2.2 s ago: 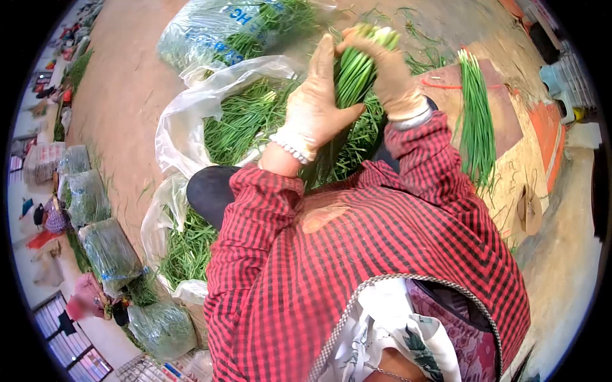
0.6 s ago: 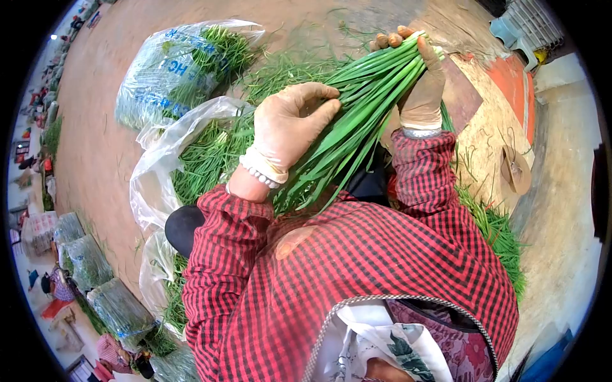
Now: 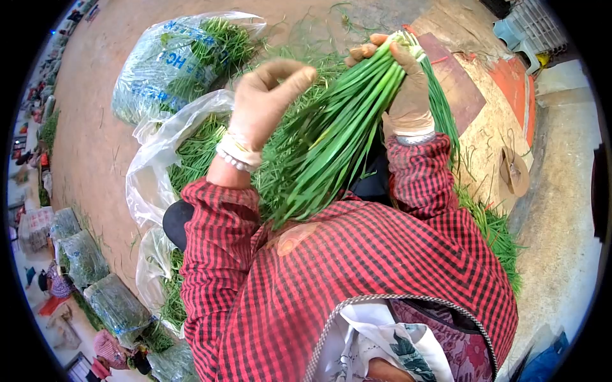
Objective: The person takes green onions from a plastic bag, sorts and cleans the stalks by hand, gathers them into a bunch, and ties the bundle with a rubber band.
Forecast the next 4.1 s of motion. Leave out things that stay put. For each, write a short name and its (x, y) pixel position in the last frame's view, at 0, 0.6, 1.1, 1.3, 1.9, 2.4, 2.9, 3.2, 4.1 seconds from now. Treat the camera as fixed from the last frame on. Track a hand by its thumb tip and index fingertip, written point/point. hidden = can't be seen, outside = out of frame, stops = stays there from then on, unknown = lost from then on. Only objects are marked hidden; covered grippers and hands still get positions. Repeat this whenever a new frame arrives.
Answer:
trimmed bunch of green onions: (349, 115) (308, 135) (272, 127) (257, 136) (255, 165) (260, 164) (248, 167) (232, 162) (266, 155)
left hand: (313, 75)/(307, 72) (325, 97)/(333, 96) (268, 74)/(282, 68) (238, 83)/(249, 75) (226, 99)/(245, 80) (236, 101)/(254, 76) (218, 109)/(225, 78) (194, 114)/(198, 92) (225, 59)/(237, 31)
right hand: (399, 46)/(376, 40) (291, 63)/(288, 44) (277, 112)/(278, 83) (277, 126)/(265, 122) (278, 117)/(283, 95) (270, 119)/(277, 132) (296, 82)/(294, 80) (286, 194)/(272, 178) (236, 128)/(211, 103)

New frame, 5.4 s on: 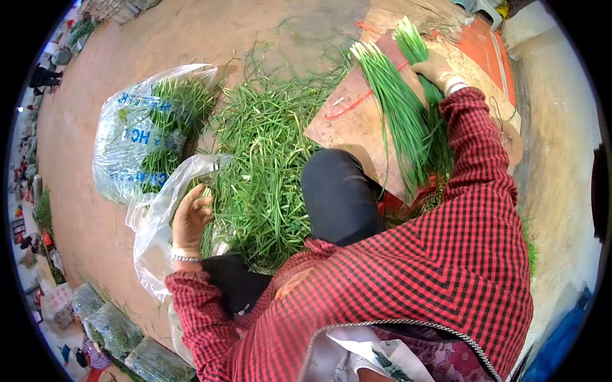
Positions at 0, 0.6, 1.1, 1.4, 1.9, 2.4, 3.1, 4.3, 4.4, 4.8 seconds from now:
trimmed bunch of green onions: (430, 91) (416, 109) (397, 127) (395, 121) (391, 112) stops
large bunch of green onions: hidden hidden (210, 202) (210, 202) (216, 206) (217, 212) (209, 222) (186, 187) (210, 155) (214, 116)
translucent white plastic bag: (172, 215) (172, 215) (176, 233) (166, 226) (173, 229) stops
left hand: (188, 195)/(201, 187) (178, 210)/(180, 199) (199, 229)/(195, 227) (153, 201)/(149, 199) (212, 219)/(189, 204) (213, 216)/(192, 200) (209, 230)/(197, 222) (132, 208)/(137, 191) (164, 177)/(172, 158) (194, 124)/(199, 110)
right hand: (414, 66)/(417, 59) (398, 87)/(401, 63) (398, 98)/(388, 53) (208, 200)/(206, 189) (199, 185)/(203, 181) (203, 201)/(201, 190) (170, 214)/(173, 218) (180, 231)/(169, 185) (198, 187)/(191, 152) (213, 128)/(214, 105)

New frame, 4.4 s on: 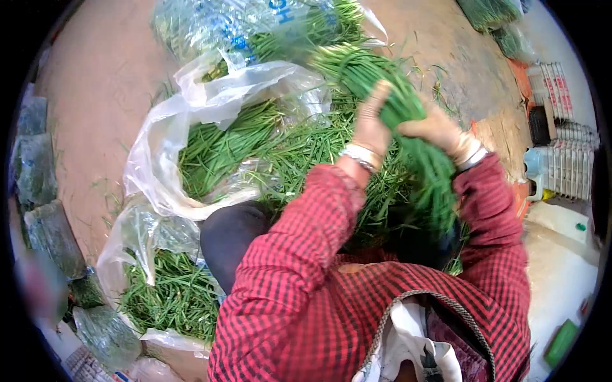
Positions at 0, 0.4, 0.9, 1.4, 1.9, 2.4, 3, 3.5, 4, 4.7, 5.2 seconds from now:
large bunch of green onions: (400, 110) (375, 75) (365, 66) (378, 86) (409, 93) (383, 204) (341, 193) (313, 252) (264, 246) (277, 247) (275, 243)
left hand: (381, 82)/(390, 77) (386, 69)/(395, 65) (396, 53)/(401, 47) (408, 118)/(410, 111) (413, 140)/(428, 145) (396, 179)/(406, 181) (365, 292)/(366, 267) (328, 353)/(325, 322) (273, 351)/(276, 346) (290, 348)/(291, 338) (287, 344)/(290, 331)
right hand: (401, 128)/(396, 91) (383, 85)/(377, 66) (378, 70)/(383, 57) (398, 82)/(391, 73) (434, 100)/(434, 91) (406, 223)/(405, 206) (466, 146)/(447, 127) (427, 150)/(413, 148) (435, 198)/(441, 162) (426, 225)/(423, 209) (434, 178)/(429, 167)

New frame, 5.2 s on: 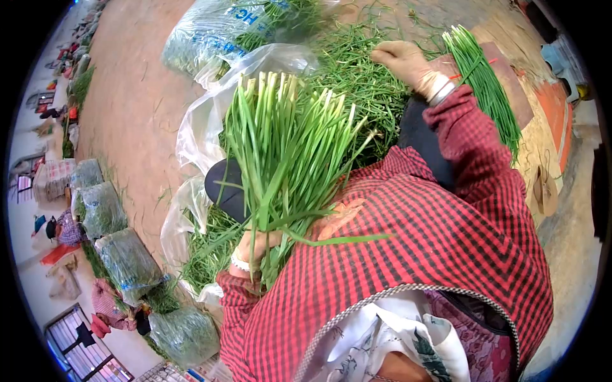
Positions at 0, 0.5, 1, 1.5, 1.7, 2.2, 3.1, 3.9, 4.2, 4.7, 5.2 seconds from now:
large bunch of green onions: (282, 160) (293, 166) (289, 166) (283, 163) (276, 163) (286, 152) (280, 167) (312, 165) (293, 162) (291, 161) (281, 163)
left hand: (281, 234)/(285, 222) (286, 242)/(289, 228) (278, 236)/(284, 230) (282, 233)/(284, 223) (281, 227)/(283, 220) (288, 211)/(289, 196) (282, 216)/(288, 208) (298, 236)/(304, 197) (292, 231)/(296, 201) (292, 227)/(293, 201) (283, 230)/(282, 203)
right hand: (371, 58)/(371, 55) (324, 139)/(316, 130) (400, 43)/(407, 60) (346, 77)/(349, 72) (345, 99)/(353, 83) (325, 225)/(334, 227) (333, 116)/(312, 67) outside (342, 84)/(337, 66) (336, 82)/(338, 82) (349, 111)/(346, 74)

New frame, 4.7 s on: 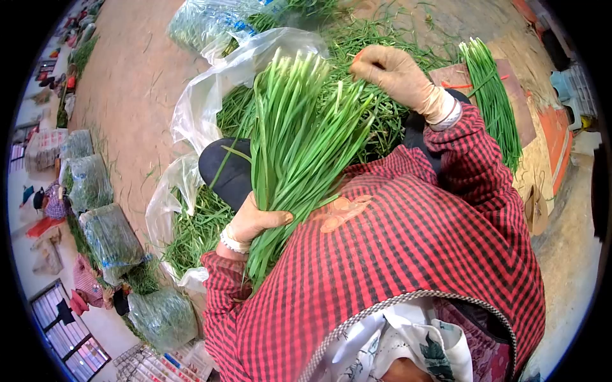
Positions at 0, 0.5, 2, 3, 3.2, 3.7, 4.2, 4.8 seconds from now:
large bunch of green onions: (296, 148) (284, 148) (302, 161) (316, 176) (304, 175) (307, 176) (311, 175) (314, 177)
left hand: (291, 218)/(294, 191) (280, 220)/(281, 192) (266, 212)/(270, 170) (260, 223)/(279, 185) (253, 223)/(268, 184) (257, 222)/(272, 186) (262, 215)/(277, 183) (268, 216)/(278, 183)
right hand: (355, 72)/(357, 72) (363, 103)/(363, 67) (311, 116)/(312, 109) (354, 125)/(350, 116) (399, 85)/(404, 78) (329, 82)/(333, 84) (321, 89)/(326, 96) (292, 129)/(298, 137)

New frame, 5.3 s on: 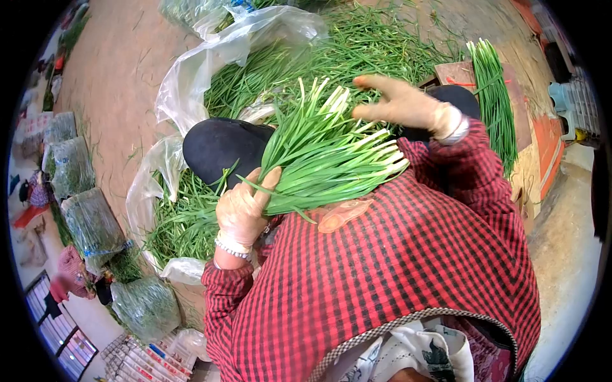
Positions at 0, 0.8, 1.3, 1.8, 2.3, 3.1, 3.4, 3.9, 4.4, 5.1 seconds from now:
large bunch of green onions: (320, 160) (311, 159) (307, 159) (309, 161) (308, 156) (295, 148) (293, 147) (293, 151) (292, 160) (295, 164)
left hand: (263, 200)/(280, 169) (252, 201)/(267, 170) (250, 198)/(266, 168) (253, 200)/(267, 169) (255, 195)/(267, 164) (250, 193)/(256, 160) (254, 190)/(257, 156) (245, 193)/(247, 168) (242, 200)/(251, 177) (247, 197)/(255, 176)
right hand: (358, 110)/(357, 80) (339, 89)/(337, 96) (346, 145)/(347, 137) (348, 128)/(343, 103) (397, 75)/(395, 71) (356, 135)/(360, 131) (340, 132)/(340, 128) (400, 84)/(396, 76) (335, 149)/(345, 143) (355, 183)/(363, 179)

